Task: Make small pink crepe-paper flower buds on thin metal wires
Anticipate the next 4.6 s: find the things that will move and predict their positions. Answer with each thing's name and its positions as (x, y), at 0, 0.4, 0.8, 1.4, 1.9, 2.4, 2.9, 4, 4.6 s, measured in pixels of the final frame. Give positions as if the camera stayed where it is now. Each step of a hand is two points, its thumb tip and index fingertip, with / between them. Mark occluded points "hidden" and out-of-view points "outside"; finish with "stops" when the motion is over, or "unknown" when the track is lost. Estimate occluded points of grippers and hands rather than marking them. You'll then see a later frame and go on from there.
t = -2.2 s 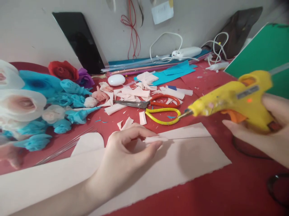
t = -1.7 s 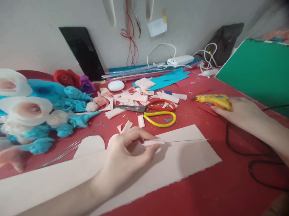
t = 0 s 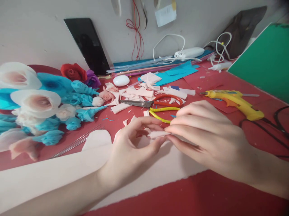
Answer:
pink paper bud on thin wire: (158, 135) (156, 134) (158, 131) (159, 125) (155, 126) (176, 148) (202, 112) (173, 100) (173, 100)
left hand: (166, 134)/(162, 125) (163, 134)/(160, 124) (162, 136)/(157, 121) (164, 132)/(166, 131) (162, 133)/(164, 141) (177, 154)/(180, 143) (170, 132)/(161, 130) (172, 140)/(162, 138) (160, 121)/(147, 135)
right hand: (170, 132)/(171, 137) (173, 131)/(171, 135) (170, 130)/(169, 134) (163, 129)/(162, 143) (161, 133)/(159, 146) (169, 149)/(161, 154) (187, 131)/(174, 129) (177, 109)/(170, 117) (175, 110)/(172, 120)

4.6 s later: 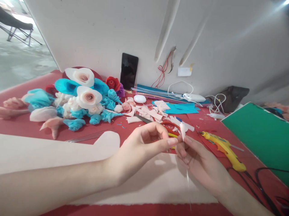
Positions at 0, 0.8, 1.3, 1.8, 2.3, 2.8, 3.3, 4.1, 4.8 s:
pink paper bud on thin wire: (183, 130) (182, 130) (182, 131) (183, 131) (182, 132) (191, 136) (198, 137) (198, 135) (191, 136)
left hand: (178, 139)/(169, 145) (166, 132)/(163, 150) (174, 151)/(166, 158) (171, 156)/(161, 159) (172, 148)/(161, 159) (172, 140)/(160, 155) (165, 127)/(147, 147) (159, 126)/(161, 135) (166, 134)/(165, 150)
right hand: (183, 137)/(179, 143) (183, 138)/(178, 144) (183, 139)/(181, 149) (183, 139)/(178, 144) (182, 140)/(180, 147) (189, 144)/(180, 150) (199, 144)/(211, 165) (199, 143)/(208, 160) (188, 143)/(181, 149)

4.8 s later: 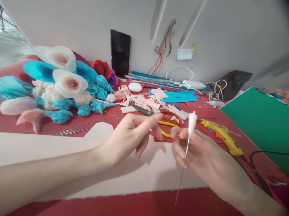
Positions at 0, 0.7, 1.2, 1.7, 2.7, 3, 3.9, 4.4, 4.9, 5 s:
pink paper bud on thin wire: (192, 123) (191, 136) (192, 135) (197, 125) (190, 131) (206, 116) (246, 94) (232, 99) (207, 109) (205, 111)
left hand: (163, 123)/(162, 139) (182, 147)/(177, 156) (181, 147)/(174, 157) (178, 146)/(175, 157) (177, 148)/(171, 156) (174, 147)/(168, 157) (169, 141)/(162, 151) (157, 121)/(158, 114) (163, 139)/(158, 141) (161, 137)/(157, 143)
right hand: (188, 131)/(180, 139) (182, 146)/(173, 140) (184, 143)/(180, 144) (191, 131)/(186, 130) (183, 137)/(180, 133) (197, 121)/(192, 123) (217, 104)/(215, 109) (210, 113)/(217, 124) (190, 132)/(185, 149) (188, 134)/(182, 150)

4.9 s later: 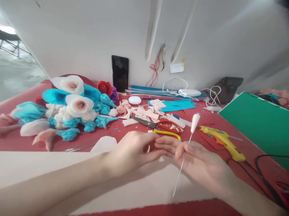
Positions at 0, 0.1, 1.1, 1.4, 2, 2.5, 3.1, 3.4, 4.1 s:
pink paper bud on thin wire: (195, 122) (193, 124) (166, 126) (172, 128) (179, 156) (180, 123) (170, 124) (166, 127) (189, 118)
small pink crepe-paper petal: (150, 150) (150, 150) (150, 150) (150, 150) (151, 148) (152, 149) (152, 149) (150, 148) (164, 157)
left hand: (162, 150)/(158, 152) (161, 148)/(158, 154) (145, 123)/(146, 116) (146, 126)/(147, 119) (152, 151)/(154, 150) (152, 150)/(154, 151) (152, 149)/(151, 151) (150, 141)/(151, 144) (161, 148)/(170, 142)
right hand: (184, 143)/(179, 159) (183, 145)/(177, 161) (166, 145)/(160, 157) (171, 148)/(163, 158) (176, 158)/(167, 160) (179, 141)/(174, 152) (172, 142)/(162, 152) (171, 144)/(162, 153) (189, 136)/(181, 152)

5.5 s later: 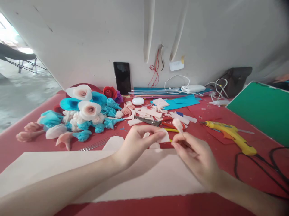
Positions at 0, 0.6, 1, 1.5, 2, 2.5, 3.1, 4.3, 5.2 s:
pink paper bud on thin wire: (178, 125) (172, 150) (179, 143) (179, 135) (175, 139) (176, 135) (174, 136) (178, 145) (178, 158)
small pink crepe-paper petal: (163, 137) (177, 143) (172, 142) (172, 136) (173, 133) (173, 134) (175, 135) (170, 137) (171, 139)
left hand: (165, 132)/(166, 140) (180, 144)/(186, 154) (181, 148)/(188, 155) (173, 134)/(181, 145) (174, 134)/(182, 131) (172, 142)/(182, 145) (171, 143)/(177, 153) (173, 137)/(172, 146) (176, 138)/(173, 144)
right hand: (174, 145)/(173, 148) (176, 153)/(170, 164) (176, 150)/(172, 171) (179, 146)/(172, 157) (178, 150)/(169, 158) (176, 149)/(169, 156) (174, 152)/(164, 155) (176, 154)/(171, 159) (177, 167)/(173, 171)

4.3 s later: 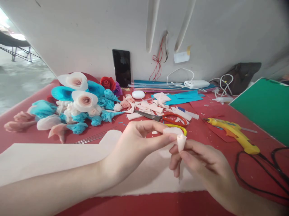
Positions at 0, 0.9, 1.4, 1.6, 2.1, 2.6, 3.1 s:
pink paper bud on thin wire: (181, 142) (181, 156) (184, 145) (185, 141) (184, 148) (182, 148) (181, 144)
small pink crepe-paper petal: (173, 133) (175, 135) (179, 137) (180, 138) (189, 146) (188, 147) (187, 144)
left hand: (177, 133)/(175, 143) (180, 135)/(177, 140) (183, 141)/(188, 169) (184, 141)/(192, 170) (193, 161)/(205, 157) (193, 157)/(207, 157) (191, 153)/(195, 177)
right hand: (179, 151)/(173, 156) (180, 166)/(175, 170) (181, 153)/(181, 170) (180, 151)/(181, 166) (178, 156)/(184, 171) (177, 158)/(184, 177) (178, 158)/(179, 173)

